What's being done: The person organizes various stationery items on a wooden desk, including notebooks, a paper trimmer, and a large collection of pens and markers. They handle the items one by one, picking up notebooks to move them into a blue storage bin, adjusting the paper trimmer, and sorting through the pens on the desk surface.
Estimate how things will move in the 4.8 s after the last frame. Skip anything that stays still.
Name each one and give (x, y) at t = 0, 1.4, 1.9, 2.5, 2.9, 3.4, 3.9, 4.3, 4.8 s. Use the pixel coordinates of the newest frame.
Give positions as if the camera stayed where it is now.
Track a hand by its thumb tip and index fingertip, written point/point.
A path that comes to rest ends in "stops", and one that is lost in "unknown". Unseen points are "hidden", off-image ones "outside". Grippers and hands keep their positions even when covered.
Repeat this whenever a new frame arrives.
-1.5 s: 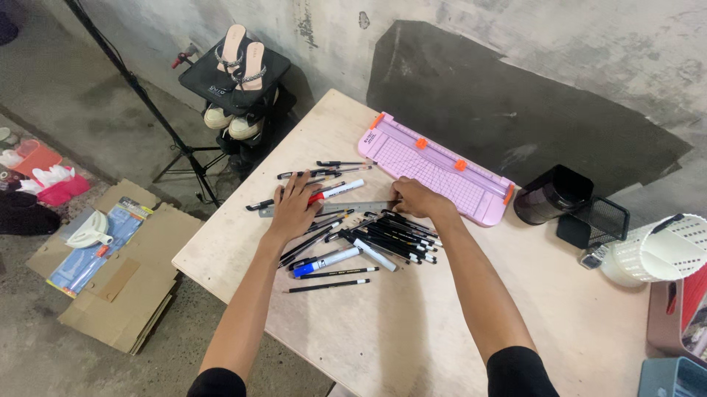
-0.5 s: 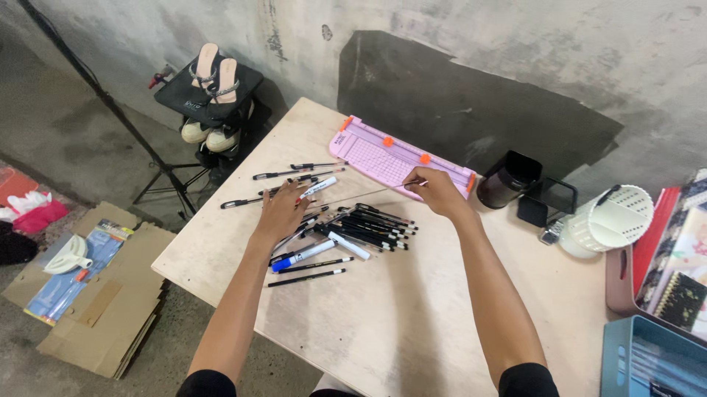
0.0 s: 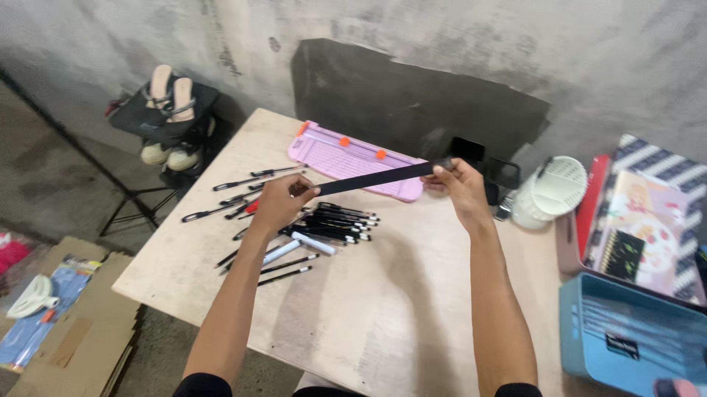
steel ruler: (372, 179) (439, 223) (439, 221) (424, 223) (426, 229) (424, 226) (435, 229) (442, 227) (445, 228)
left hand: (318, 191)/(312, 190) (377, 192)/(410, 211) (428, 210)/(421, 208) (366, 204)/(397, 215) (406, 214)/(405, 208) (417, 217)/(410, 215) (362, 203)/(409, 222) (432, 221)/(425, 218) (379, 199)/(420, 217)
right hand: (438, 168)/(435, 170) (520, 243)/(465, 224) (472, 229)/(463, 221) (494, 242)/(454, 232) (478, 237)/(464, 233) (443, 231)/(449, 228) (522, 256)/(471, 239) (444, 227)/(445, 221) (504, 240)/(455, 227)

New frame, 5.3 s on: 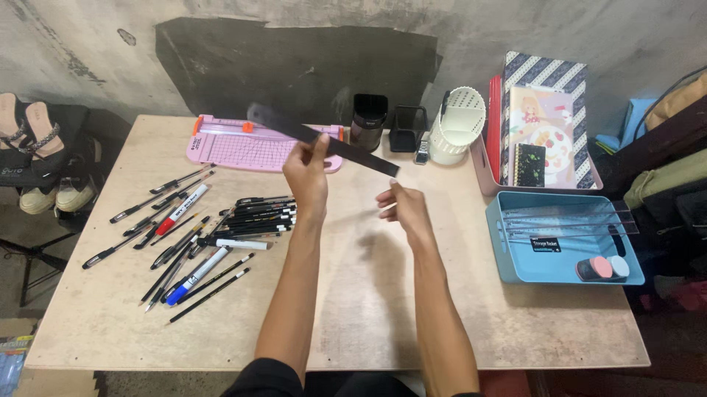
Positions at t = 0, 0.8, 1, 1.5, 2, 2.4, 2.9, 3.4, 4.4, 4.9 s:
steel ruler: (324, 141) (419, 120) (451, 123) (614, 188) (576, 232) (564, 231) (555, 232) (558, 233) (544, 230) (564, 241)
left hand: (326, 136)/(328, 148) (361, 157)/(356, 151) (385, 164)/(381, 164) (528, 198)/(527, 196) (516, 221)/(521, 222) (524, 208)/(525, 206) (521, 213)/(523, 211) (517, 228)/(519, 220) (519, 232)/(514, 222) (463, 176)/(456, 172)
right hand: (395, 180)/(381, 196) (404, 133)/(399, 133) (447, 134)/(448, 131) (667, 185)/(692, 182) (646, 225)/(696, 218) (625, 224)/(667, 219) (610, 225)/(651, 217) (607, 227)/(648, 221) (622, 226)/(640, 219) (523, 154)/(525, 150)

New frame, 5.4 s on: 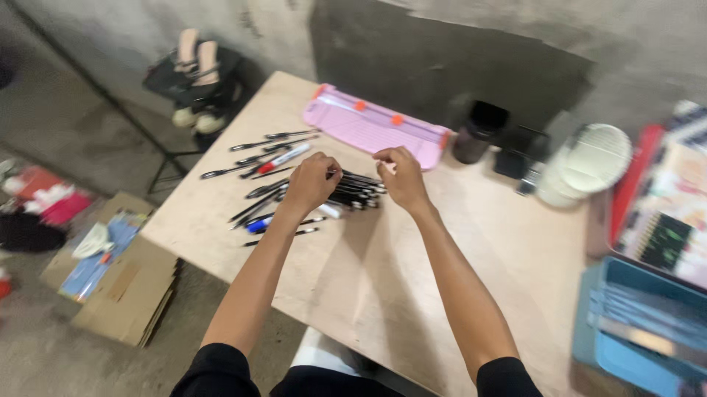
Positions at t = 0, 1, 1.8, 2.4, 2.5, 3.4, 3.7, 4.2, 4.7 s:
white marker with blue cap: (272, 223) (282, 210) (424, 163) (496, 174) (493, 177) (456, 180) stops
left hand: (340, 177)/(337, 174) (277, 218)/(272, 207) (389, 155)/(392, 155) (481, 161)/(476, 156) (497, 173)/(475, 158) (450, 171)/(439, 158) (444, 175)/(437, 158) (446, 177)/(433, 157) (456, 186)/(431, 158)
right hand: (380, 166)/(377, 157) (301, 213)/(294, 204) (440, 166)/(442, 160) (533, 181)/(529, 179) (523, 179)/(523, 179) (503, 190)/(492, 183) (489, 194)/(491, 177) (490, 192)/(500, 174) (471, 190)/(484, 182)

